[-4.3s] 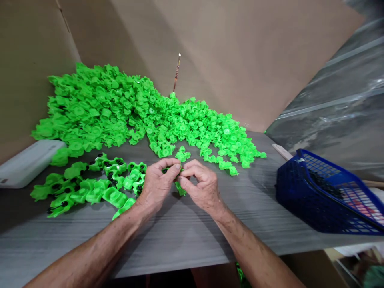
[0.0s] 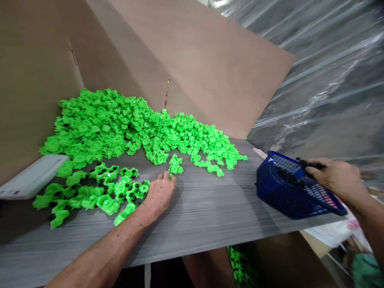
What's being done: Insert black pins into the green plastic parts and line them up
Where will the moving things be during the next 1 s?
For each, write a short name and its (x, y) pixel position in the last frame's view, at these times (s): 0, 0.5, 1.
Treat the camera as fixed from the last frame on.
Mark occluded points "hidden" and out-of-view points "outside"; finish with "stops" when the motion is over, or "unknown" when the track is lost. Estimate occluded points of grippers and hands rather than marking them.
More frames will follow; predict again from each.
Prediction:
handful of black pins: hidden (204, 166) (179, 177)

